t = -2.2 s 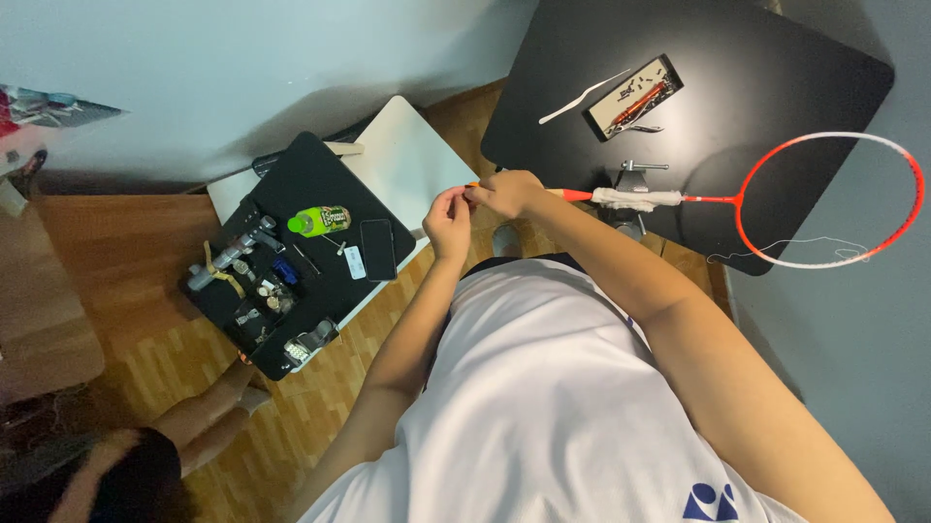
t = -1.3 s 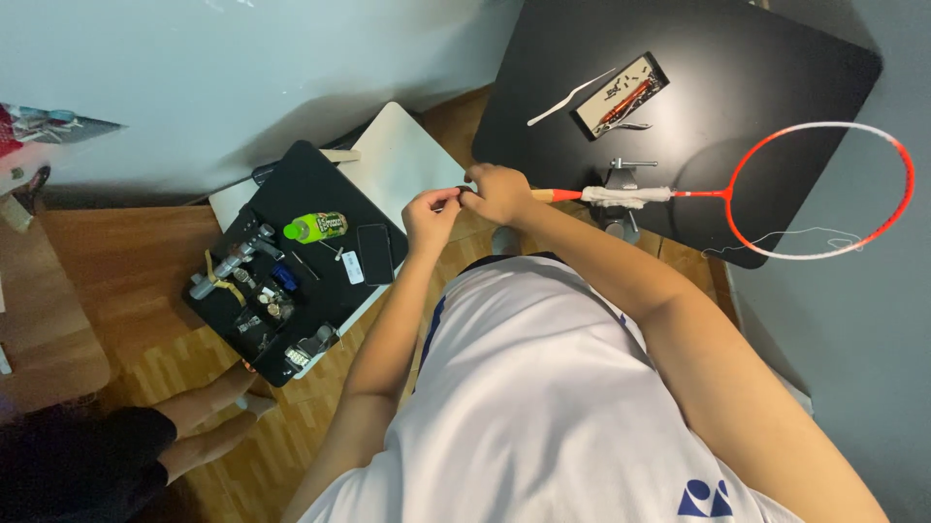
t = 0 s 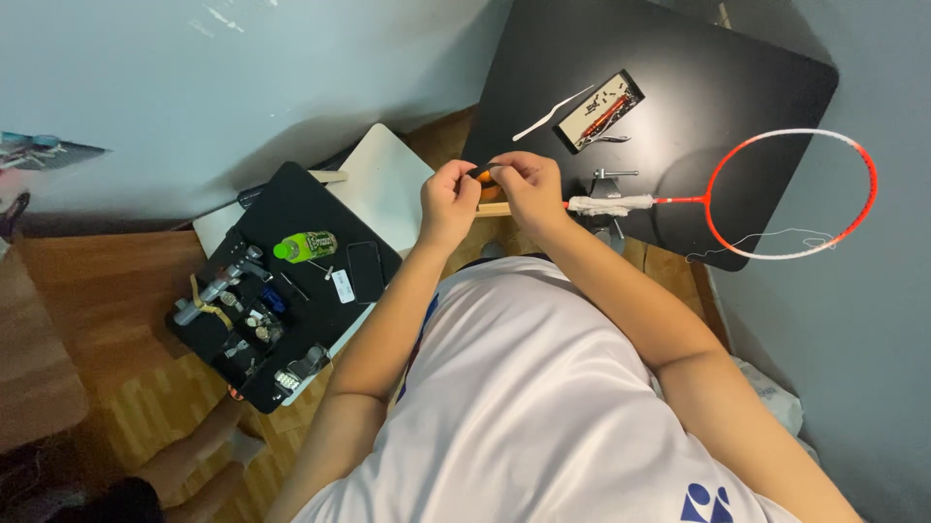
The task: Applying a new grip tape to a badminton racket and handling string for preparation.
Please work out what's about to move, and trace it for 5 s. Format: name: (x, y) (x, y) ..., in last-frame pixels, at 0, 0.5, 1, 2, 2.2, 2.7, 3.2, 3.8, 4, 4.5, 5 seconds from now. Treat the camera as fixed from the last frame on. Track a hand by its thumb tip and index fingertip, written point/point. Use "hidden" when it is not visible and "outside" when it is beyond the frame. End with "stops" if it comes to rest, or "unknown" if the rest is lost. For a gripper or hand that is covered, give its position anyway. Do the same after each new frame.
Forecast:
black and orange grip: (484, 182) (495, 186) (504, 195) (497, 172) (499, 174) (493, 170) (511, 196) (429, 190) (438, 197) (446, 207) (447, 210)
left hand: (472, 177)/(476, 173) (480, 187)/(487, 181) (489, 194)/(500, 192) (487, 178)/(487, 171) (485, 181)/(483, 179) (492, 175)/(493, 172) (508, 205)/(507, 203) (433, 180)/(437, 179) (438, 185)/(432, 186) (456, 199)/(452, 201) (459, 220)/(459, 201)
right hand: (497, 169)/(488, 167) (508, 182)/(498, 179) (522, 189)/(514, 185) (512, 168)/(506, 162) (517, 165)/(508, 164) (510, 166)/(506, 161) (519, 174)/(513, 172) (510, 164)/(510, 155) (524, 188)/(530, 182) (524, 189)/(531, 198) (527, 188)/(534, 199)

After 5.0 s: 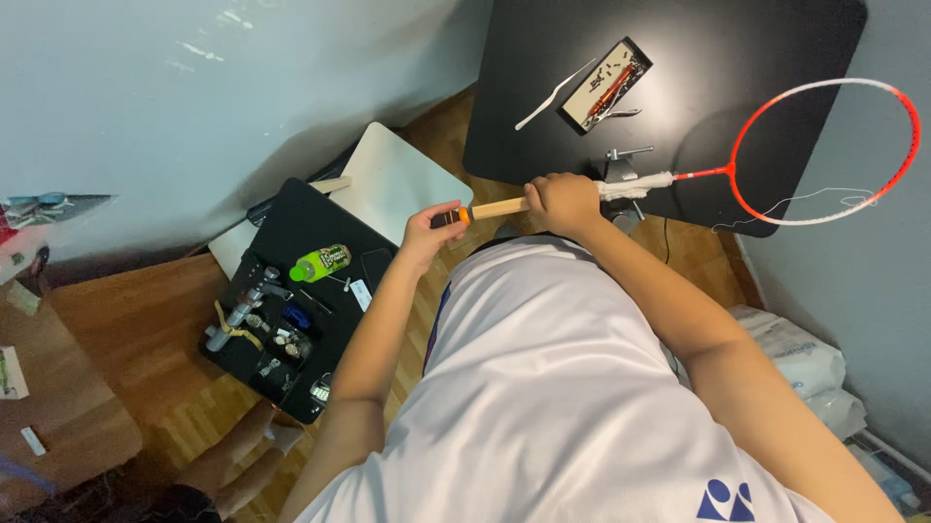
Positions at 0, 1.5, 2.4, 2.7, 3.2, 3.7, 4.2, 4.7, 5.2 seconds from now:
left hand: (462, 227)/(460, 206) (470, 220)/(464, 214) (474, 229)/(465, 215) (461, 227)/(465, 215) (464, 237)/(470, 228) (460, 239)/(468, 226) (464, 237)/(476, 230) (455, 227)/(461, 214) (483, 234)/(488, 230)
right hand: (528, 189)/(537, 198) (455, 212)/(504, 213) (464, 210)/(498, 219) (462, 213)/(498, 225) (463, 219)/(496, 233) (465, 214)/(485, 228) (453, 217)/(456, 221) (456, 216)/(470, 222) (453, 212)/(470, 219)

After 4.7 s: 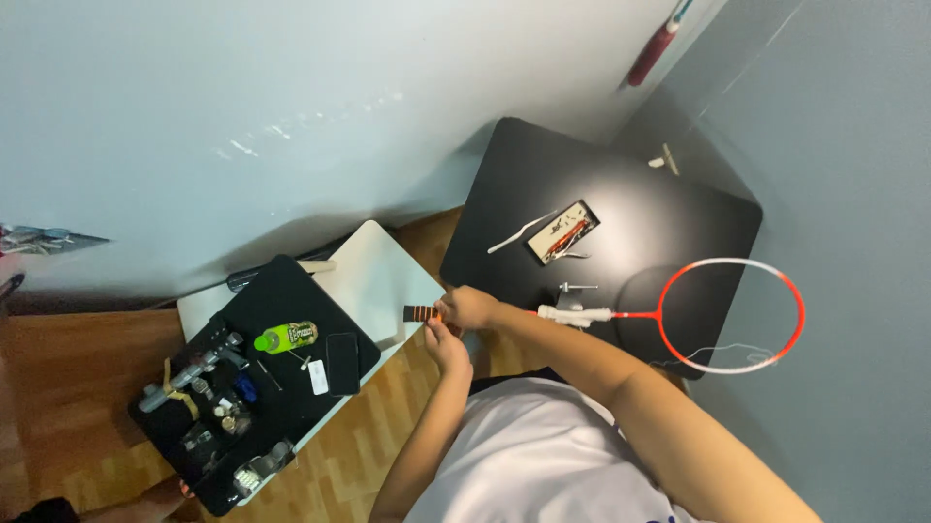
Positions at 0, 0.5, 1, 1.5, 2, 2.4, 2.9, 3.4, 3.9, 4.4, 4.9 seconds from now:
black and orange grip: (422, 314) (418, 308) (413, 316) (402, 317) (394, 327) (401, 328) (395, 332) (409, 320) (423, 312) (431, 300) (435, 290)
left hand: (431, 314)/(439, 302) (455, 324)/(460, 321) (423, 316)/(434, 304) (428, 321)/(436, 310) (425, 335)/(432, 321) (439, 333)/(450, 329) (432, 331)/(441, 335) (452, 327)/(460, 325) (468, 319)/(473, 313) (470, 313)/(474, 302) (468, 289)/(475, 291)
right hand: (435, 303)/(446, 311) (433, 299)/(447, 309) (431, 310)/(441, 314) (423, 311)/(418, 311) (408, 330)/(411, 320) (435, 329)/(440, 323) (425, 329)/(429, 324) (440, 314)/(454, 310) (458, 310)/(459, 306) (463, 300)/(462, 283) (480, 291)/(482, 282)

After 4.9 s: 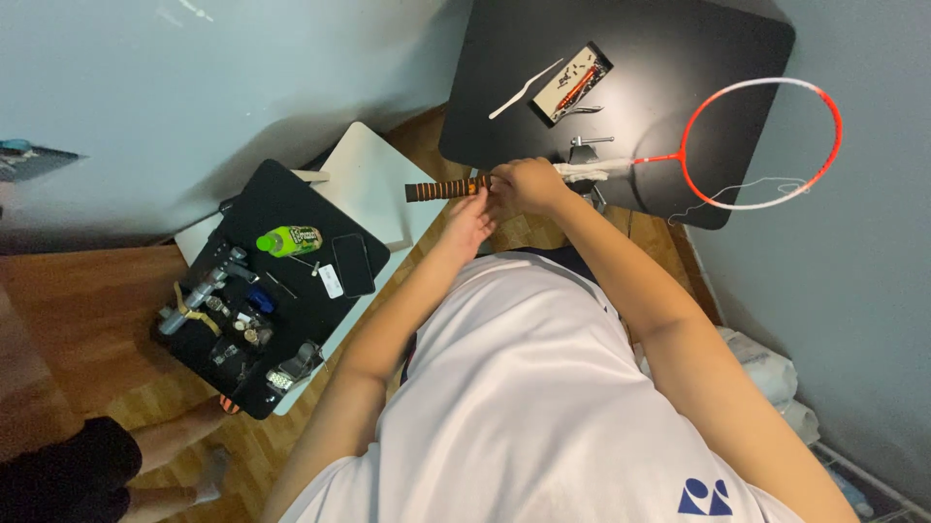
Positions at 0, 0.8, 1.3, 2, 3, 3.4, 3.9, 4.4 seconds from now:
black and orange grip: (447, 189) (460, 187) (462, 189) (443, 202) (558, 215) stops
thin white racket string: (745, 183) (745, 183) (745, 183) (745, 183) (841, 220) (813, 233) (792, 262) (831, 273)
left hand: (481, 192)/(489, 193) (423, 187)/(423, 182) (418, 195)/(420, 188) (499, 229)/(496, 183) (640, 238)/(656, 219) (625, 254)/(653, 227) (597, 286)/(598, 290) (586, 242)/(581, 262)
right hand: (495, 188)/(496, 179) (500, 188)/(503, 176) (505, 189)/(508, 179) (520, 213)/(513, 175) (707, 225)/(697, 224) (650, 221)/(635, 230) (727, 214)/(711, 206) (633, 283)/(630, 247)

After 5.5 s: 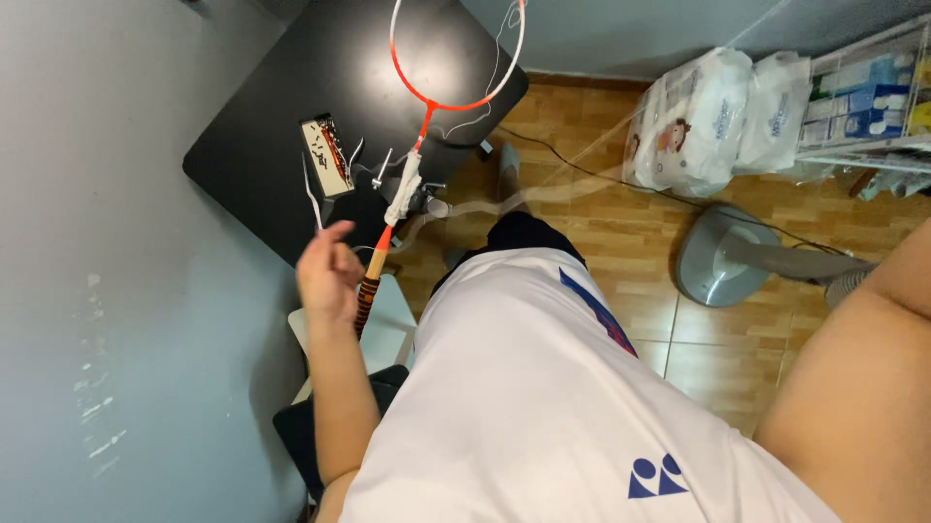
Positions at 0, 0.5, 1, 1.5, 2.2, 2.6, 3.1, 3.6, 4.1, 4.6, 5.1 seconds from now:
thin white racket string: (531, 193) (566, 223) (589, 241) (361, 309) (482, 210) (475, 192) (524, 194) (434, 200) (435, 151) (533, 141) (493, 166)
left hand: (315, 232)/(340, 228) (398, 187)/(339, 166) (535, 231)/(534, 222) (28, 458)/(74, 462) (335, 330)/(330, 316) (425, 260)/(442, 222) (478, 220)/(478, 233) (159, 320)/(168, 329) (414, 229)/(438, 183) (469, 193)/(472, 201) (434, 239)/(446, 240)

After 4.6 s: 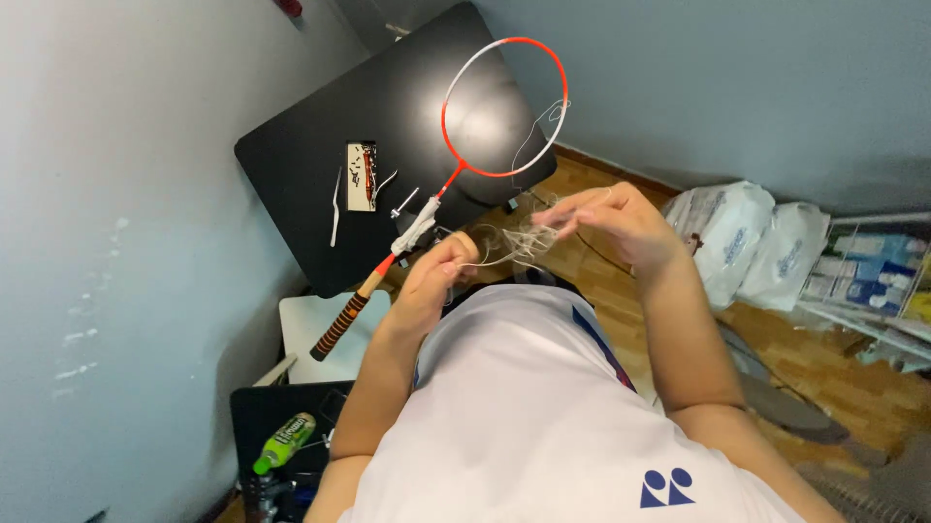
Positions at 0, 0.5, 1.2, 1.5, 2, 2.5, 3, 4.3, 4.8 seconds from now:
thin white racket string: (516, 241) (469, 256) (531, 272) (523, 146) (525, 179) (572, 225) (525, 188) (577, 231) (527, 193)
left hand: (451, 265)/(453, 272) (397, 305)/(410, 308) (326, 439)/(306, 440) (514, 281)/(450, 220) (322, 327)/(328, 331) (292, 416)/(279, 424) (528, 207)/(519, 216) (355, 409)/(364, 413) (519, 231)/(517, 229)
right hand: (579, 222)/(555, 233) (482, 269)/(455, 247) (709, 57)/(695, 86) (523, 181)/(503, 135) (755, 59)/(717, 48) (695, 104)/(687, 105) (551, 187)/(535, 148) (766, 67)/(755, 72) (513, 218)/(509, 171)

